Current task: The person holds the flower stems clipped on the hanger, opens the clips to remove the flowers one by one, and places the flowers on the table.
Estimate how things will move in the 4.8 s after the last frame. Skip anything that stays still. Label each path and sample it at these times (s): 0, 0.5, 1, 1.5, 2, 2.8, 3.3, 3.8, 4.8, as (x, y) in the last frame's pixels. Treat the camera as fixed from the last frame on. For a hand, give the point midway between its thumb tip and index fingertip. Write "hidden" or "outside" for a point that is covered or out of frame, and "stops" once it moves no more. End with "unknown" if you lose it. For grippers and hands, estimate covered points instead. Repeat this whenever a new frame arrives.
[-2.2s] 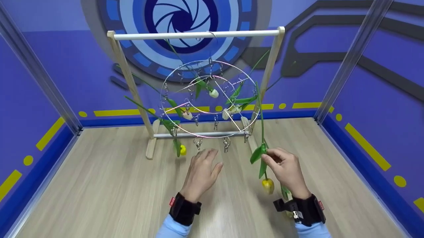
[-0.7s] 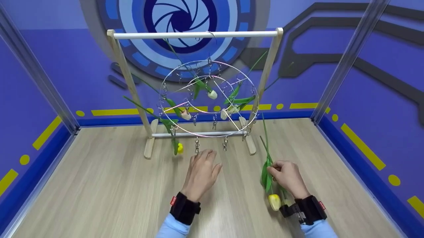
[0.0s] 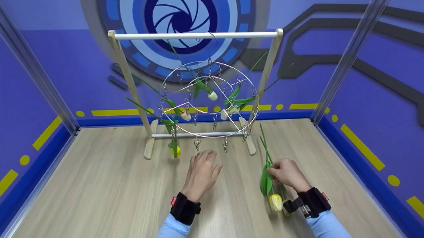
pale yellow tulip: (268, 173) (265, 176) (264, 177) (264, 178) (263, 179) (258, 187) stops
left hand: (221, 160) (221, 161) (222, 161) (221, 161) (221, 162) (219, 161) (215, 164) (199, 154) (171, 135)
right hand: (271, 175) (270, 179) (269, 182) (268, 184) (268, 184) (265, 175) (256, 168) (244, 166) (234, 157)

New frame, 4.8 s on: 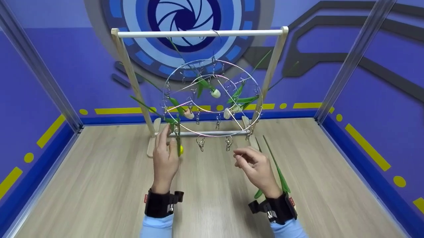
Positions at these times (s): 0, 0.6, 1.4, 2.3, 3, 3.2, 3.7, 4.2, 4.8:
bright yellow tulip: (178, 138) (178, 138) (200, 153) (216, 159) (217, 160) (217, 160) (218, 160) (221, 159) (222, 159)
left hand: (174, 134) (180, 136) (198, 144) (213, 149) (215, 148) (215, 148) (216, 149) stops
right hand: (237, 157) (237, 157) (225, 162) (217, 166) (219, 167) (219, 167) (220, 165) (223, 164) (224, 165)

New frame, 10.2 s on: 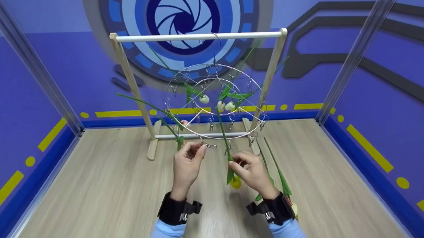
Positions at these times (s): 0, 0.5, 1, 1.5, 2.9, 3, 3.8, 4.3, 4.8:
bright yellow tulip: (230, 159) (231, 160) (234, 159) (243, 156) (274, 143) (275, 144) (267, 161) (261, 170) (257, 176)
left hand: (207, 149) (198, 143) (195, 144) (201, 147) (213, 157) (214, 157) (214, 158) (215, 161) (216, 161)
right hand: (230, 164) (232, 164) (236, 163) (244, 160) (273, 148) (274, 149) (269, 165) (264, 174) (261, 179)

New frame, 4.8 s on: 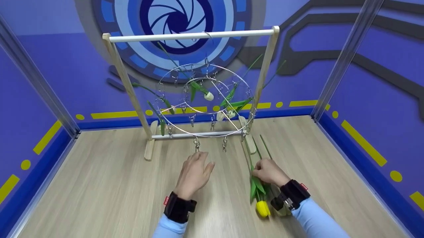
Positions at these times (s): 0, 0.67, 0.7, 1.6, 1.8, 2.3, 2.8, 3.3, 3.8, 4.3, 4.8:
left hand: (212, 159) (212, 159) (212, 159) (212, 160) (210, 159) (201, 155) (180, 145) (176, 136) (188, 139) (205, 144) (216, 148)
right hand: (257, 176) (255, 179) (255, 179) (256, 178) (255, 176) (248, 162) (240, 152) (229, 144) (223, 142) (224, 142) (235, 138)

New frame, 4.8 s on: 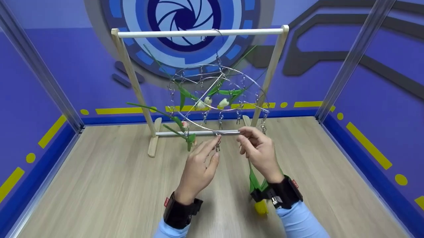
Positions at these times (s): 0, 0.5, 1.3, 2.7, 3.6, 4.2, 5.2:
pale pink tulip: (189, 139) (189, 139) (203, 143) (216, 148) stops
left hand: (221, 147) (197, 149) (201, 138) (209, 143) (209, 140) (210, 142) (210, 144)
right hand: (240, 137) (250, 131) (249, 132) (215, 157) (220, 160) stops

